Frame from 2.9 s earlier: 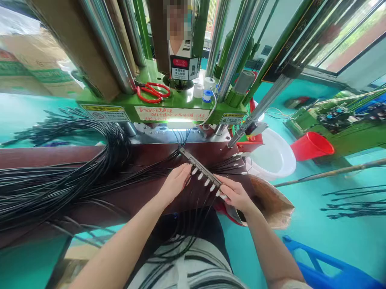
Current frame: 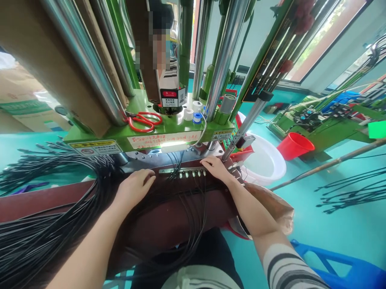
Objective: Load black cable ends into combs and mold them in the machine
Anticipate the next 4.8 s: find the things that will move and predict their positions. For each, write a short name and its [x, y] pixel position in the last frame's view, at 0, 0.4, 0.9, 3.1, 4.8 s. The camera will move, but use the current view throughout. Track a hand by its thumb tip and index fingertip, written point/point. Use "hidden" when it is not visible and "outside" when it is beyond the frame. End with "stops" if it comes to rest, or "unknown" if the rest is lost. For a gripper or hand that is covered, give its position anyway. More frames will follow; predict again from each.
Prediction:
small bunch of black cables: [171, 178] [171, 178] [171, 178] [171, 178] [166, 154]
left hand: [154, 178]/[155, 176] [155, 180]/[155, 178] [155, 180]/[156, 179] [155, 179]/[157, 178] [176, 141]/[177, 138]
right hand: [203, 162]/[200, 164] [203, 162]/[200, 165] [204, 163]/[200, 165] [187, 142]/[187, 145] unknown

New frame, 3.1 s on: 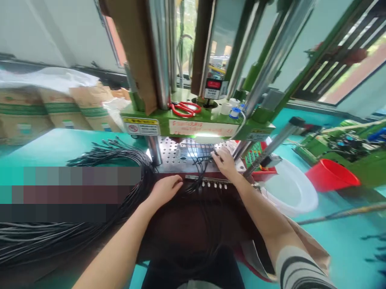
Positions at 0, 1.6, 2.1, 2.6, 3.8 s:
metal comb bar: [197, 147] hidden [203, 151] [193, 160] [204, 166]
small bunch of black cables: [196, 181] [200, 166] [214, 181] [209, 220] hidden
left hand: [182, 182]/[183, 183] [205, 152]/[206, 149] [218, 164]/[221, 166] [216, 198]/[221, 200] [136, 171]/[136, 177]

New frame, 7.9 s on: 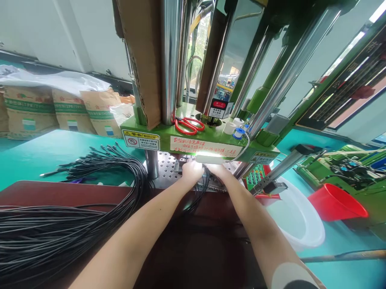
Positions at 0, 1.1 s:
right hand: [205, 158]/[201, 159] [209, 164]/[206, 167]

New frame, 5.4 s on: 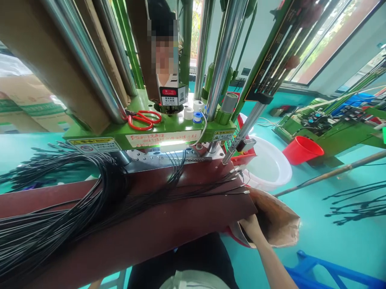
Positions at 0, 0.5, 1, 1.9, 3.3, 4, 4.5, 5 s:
metal comb bar: [197, 159] [197, 159] [197, 159] [197, 159] [197, 159] [197, 169] [208, 182] [208, 181]
small bunch of black cables with metal tips: [214, 188] [214, 188] [214, 188] [213, 197] [203, 222] [188, 213] [195, 211] [201, 208]
right hand: [234, 213]/[236, 202] [235, 214]/[236, 204] [241, 215]/[237, 202] [239, 210]/[225, 193] [203, 194]/[189, 184] [210, 179]/[207, 177] [222, 192]/[212, 186] [220, 194]/[213, 186]

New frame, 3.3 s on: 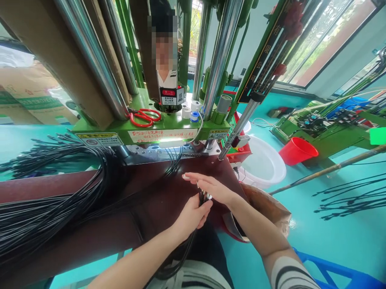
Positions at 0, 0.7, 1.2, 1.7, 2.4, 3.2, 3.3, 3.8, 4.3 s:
metal comb bar: [194, 155] [194, 164] [204, 175] [204, 174] [206, 174] [204, 173] [204, 173] [200, 175] [197, 176]
small bunch of black cables with metal tips: [198, 210] [184, 203] [190, 200] [196, 198] [189, 201] [181, 199] [183, 199] [188, 202] [186, 202]
left hand: [212, 198]/[208, 205] [196, 187]/[195, 195] unknown
right hand: [198, 184]/[185, 175] [206, 173]/[203, 171] [216, 184]/[207, 179] [214, 186]/[208, 179] [215, 188]/[210, 179] [213, 188]/[209, 180] [214, 188]/[209, 180] [212, 190]/[206, 182] [209, 193]/[204, 183]

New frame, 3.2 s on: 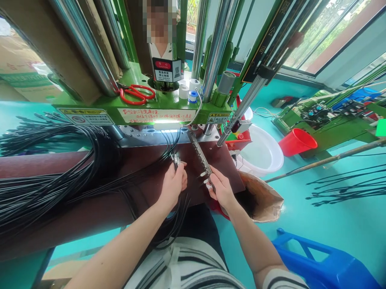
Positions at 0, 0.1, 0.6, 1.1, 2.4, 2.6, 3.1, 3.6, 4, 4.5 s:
metal comb bar: [201, 158] [201, 158] [197, 160] [194, 161] [197, 160] [195, 161] [193, 165] [194, 164] [194, 165] [191, 166]
small bunch of black cables with metal tips: [177, 181] [179, 181] [184, 185] [183, 185] [178, 211] [179, 212] [179, 214] stops
left hand: [188, 164]/[188, 169] [188, 164]/[187, 170] [198, 170]/[194, 177] [197, 171]/[192, 178] [172, 157]/[178, 161] [179, 160]/[180, 168] [184, 164]/[180, 173] [165, 158]/[169, 161] [174, 161]/[172, 174] [174, 161]/[169, 175]
right hand: [211, 173]/[206, 165] [211, 173]/[206, 165] [209, 174]/[204, 167] [206, 177]/[202, 168] [208, 176]/[203, 168] [207, 176]/[203, 168] [205, 178]/[199, 170] [207, 177]/[202, 169] [207, 179]/[201, 171] [206, 180]/[200, 172]

